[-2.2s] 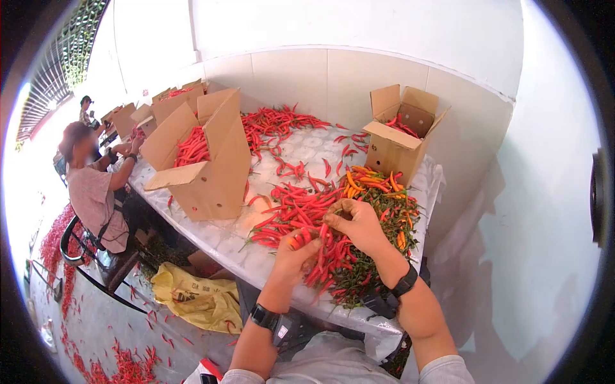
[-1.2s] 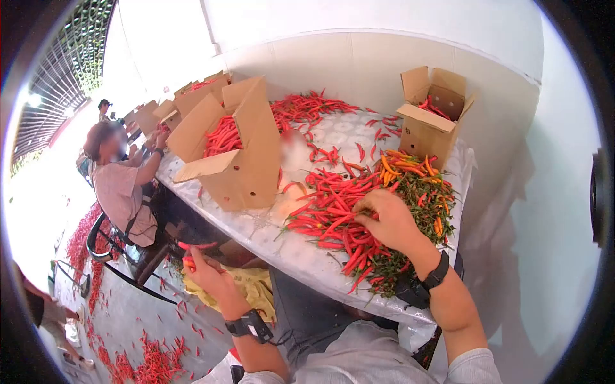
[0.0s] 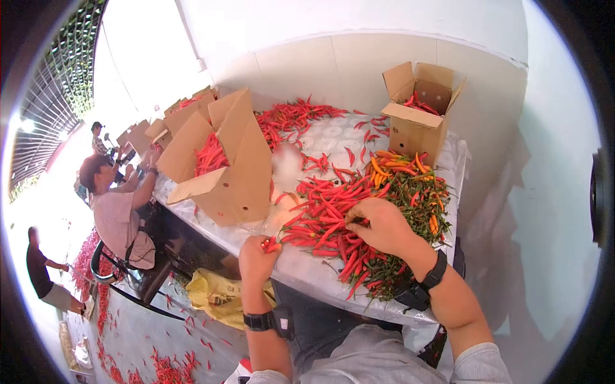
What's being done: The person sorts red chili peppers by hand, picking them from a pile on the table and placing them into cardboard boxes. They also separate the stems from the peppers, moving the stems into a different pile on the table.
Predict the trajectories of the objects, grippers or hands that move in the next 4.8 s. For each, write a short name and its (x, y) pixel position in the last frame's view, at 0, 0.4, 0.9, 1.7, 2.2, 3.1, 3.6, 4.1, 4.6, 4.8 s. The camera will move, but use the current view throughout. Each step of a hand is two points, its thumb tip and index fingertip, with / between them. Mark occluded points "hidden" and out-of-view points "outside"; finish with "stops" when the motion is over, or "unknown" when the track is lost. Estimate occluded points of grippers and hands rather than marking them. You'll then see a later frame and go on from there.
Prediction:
handful of destemmed red chilies: (271, 245) (309, 227) (307, 219) (330, 230) (317, 235) (321, 239) (319, 231) stops
curved red chili pepper: hidden (344, 215) (352, 218) (348, 229) hidden hidden hidden hidden hidden hidden
left hand: (277, 248)/(268, 242) (321, 230)/(313, 219) (320, 212)/(324, 214) (345, 228)/(344, 226) (311, 218)/(317, 214) (320, 220)/(326, 215) (329, 228)/(329, 220) (341, 235)/(338, 225) (340, 239)/(344, 229) (336, 235)/(339, 228)
right hand: (353, 227)/(352, 219) (342, 228)/(342, 213) (361, 202)/(361, 192) (348, 213)/(355, 214) (387, 181)/(392, 177) (349, 225)/(351, 213) (344, 221)/(351, 215) (343, 223)/(353, 226) (345, 208)/(352, 227) (375, 182)/(373, 197)

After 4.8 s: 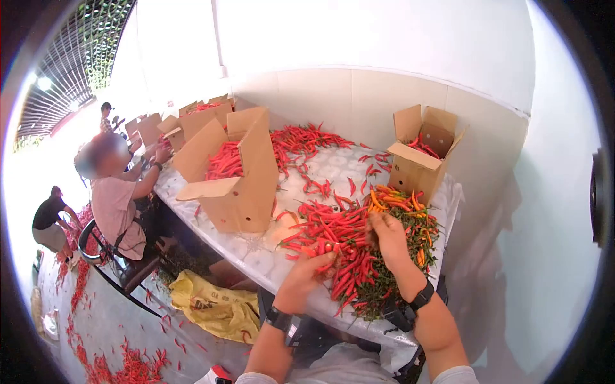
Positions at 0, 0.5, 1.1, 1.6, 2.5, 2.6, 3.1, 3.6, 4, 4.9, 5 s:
handful of destemmed red chilies: (322, 251) (282, 233) hidden hidden hidden hidden hidden hidden hidden hidden hidden
left hand: (332, 254)/(336, 249) (292, 228)/(290, 223) (224, 135)/(214, 134) (306, 206)/(310, 202) (339, 236)/(343, 238) (338, 235)/(341, 239) (319, 230)/(323, 232) (347, 250)/(344, 241) (286, 232)/(279, 226) (347, 236)/(342, 228) (347, 235)/(343, 227)
right hand: (374, 212)/(370, 225) (350, 246)/(351, 236) (349, 243)/(353, 232) (355, 228)/(360, 227) (348, 233)/(354, 232) (350, 231)/(355, 232) (376, 211)/(375, 219) (354, 227)/(353, 230) (409, 203)/(398, 211) (380, 216)/(385, 212) (379, 216)/(381, 213)

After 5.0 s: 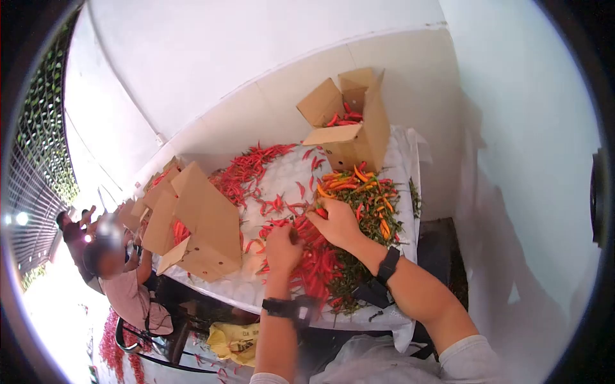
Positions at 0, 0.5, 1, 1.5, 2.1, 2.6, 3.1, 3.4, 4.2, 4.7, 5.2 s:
bunch of red chilies with stems: (321, 212) (318, 213) (309, 225) (330, 208) (328, 209) (324, 218) (321, 215) (312, 228) (308, 228) (329, 209) (324, 214)
left hand: (301, 241)/(294, 235) (282, 236)/(283, 229) (294, 246)/(292, 239) (270, 254)/(268, 253) (266, 254)/(265, 257) (271, 253)/(271, 256) (271, 254)/(272, 256) (280, 255)/(277, 254) (281, 254)/(285, 255) (286, 252)/(281, 255) (291, 251)/(279, 249)
right hand: (310, 215)/(315, 210) (303, 215)/(304, 214) (296, 228)/(293, 228) (328, 188)/(325, 189) (314, 220)/(326, 207) (321, 226)/(328, 218) (306, 224)/(309, 216) (296, 240)/(297, 231) (291, 243)/(290, 234) (318, 199)/(314, 203) (306, 214)/(309, 215)

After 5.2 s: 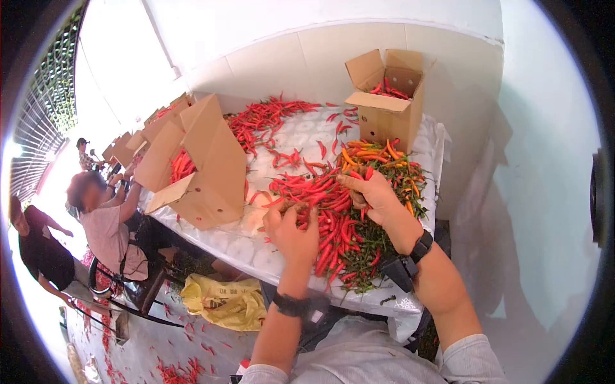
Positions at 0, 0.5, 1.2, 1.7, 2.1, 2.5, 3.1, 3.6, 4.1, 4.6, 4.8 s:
bunch of red chilies with stems: (361, 179) (349, 188) (351, 185) (346, 189) (339, 195) (354, 189) (380, 169) (429, 32) (371, 38) hidden hidden
left hand: (313, 212)/(301, 207) (324, 218)/(310, 212) (310, 218)/(309, 218) (312, 219)/(307, 215) (317, 220)/(315, 223) (317, 222)/(314, 226) (291, 217)/(289, 218) (269, 221)/(262, 220) (265, 228)/(258, 226) (269, 228)/(256, 222) (283, 227)/(260, 213)
right hand: (343, 174)/(344, 176) (325, 191)/(324, 194) (330, 180)/(327, 184) (327, 190)/(323, 191) (322, 193)/(318, 193) (348, 166)/(341, 170) (386, 135)/(375, 143) (410, 22)/(417, 20) (366, 38)/(374, 33) (357, 71)/(355, 64) (307, 156)/(304, 150)

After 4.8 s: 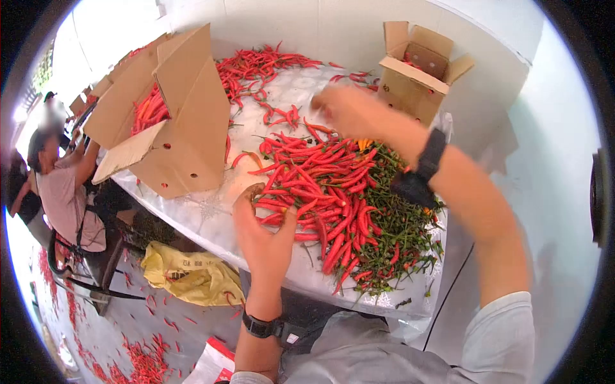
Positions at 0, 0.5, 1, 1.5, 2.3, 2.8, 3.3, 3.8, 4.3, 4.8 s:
small handful of red chilies: hidden hidden hidden (328, 186) (314, 204) (312, 199) (314, 206) (313, 206) (292, 202) (270, 198)
long curved red chili pepper: hidden hidden hidden hidden (363, 152) (335, 181) (336, 171) (322, 194) hidden hidden
left hand: (288, 209)/(258, 188) (316, 216)/(297, 183) (313, 186)/(295, 175) (334, 192)/(325, 183) (325, 195)/(321, 190) (333, 194)/(317, 179) (335, 199)/(320, 187) (326, 198)/(319, 188) (334, 203)/(331, 192) (280, 194)/(267, 188)
right hand: (326, 116)/(320, 108) (340, 170)/(335, 156) (371, 164)/(368, 149) (348, 179)/(342, 167) (387, 145)/(381, 131) (346, 184)/(346, 171) (355, 165)/(354, 159) (337, 188)/(338, 182) (341, 182)/(336, 185) (379, 151)/(377, 136)

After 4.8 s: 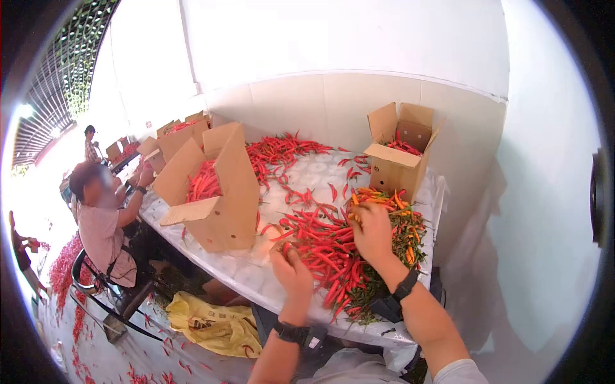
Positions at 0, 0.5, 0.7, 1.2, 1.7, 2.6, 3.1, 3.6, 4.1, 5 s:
small handful of red chilies: (285, 250) (293, 256) (296, 256) (290, 258) (309, 261) (279, 255) (281, 255) (296, 253) (317, 256) (317, 256)
red chili pepper with green stem: hidden hidden hidden (322, 242) (321, 244) (391, 139) hidden hidden hidden hidden
left hand: (292, 247)/(283, 244) (298, 245)/(298, 244) (301, 247)/(303, 248) (298, 248)/(304, 248) (324, 254)/(317, 245) (284, 246)/(287, 244) (285, 245)/(289, 243) (309, 248)/(313, 248) (326, 256)/(325, 249) (327, 255)/(326, 250)
right hand: (359, 219)/(356, 208) (345, 232)/(340, 219) (354, 217)/(358, 210) (329, 241)/(330, 235) (326, 245)/(327, 239) (398, 137)/(398, 132) (323, 248)/(318, 241) (339, 237)/(339, 233) (329, 245)/(334, 245) (328, 243)/(333, 246)

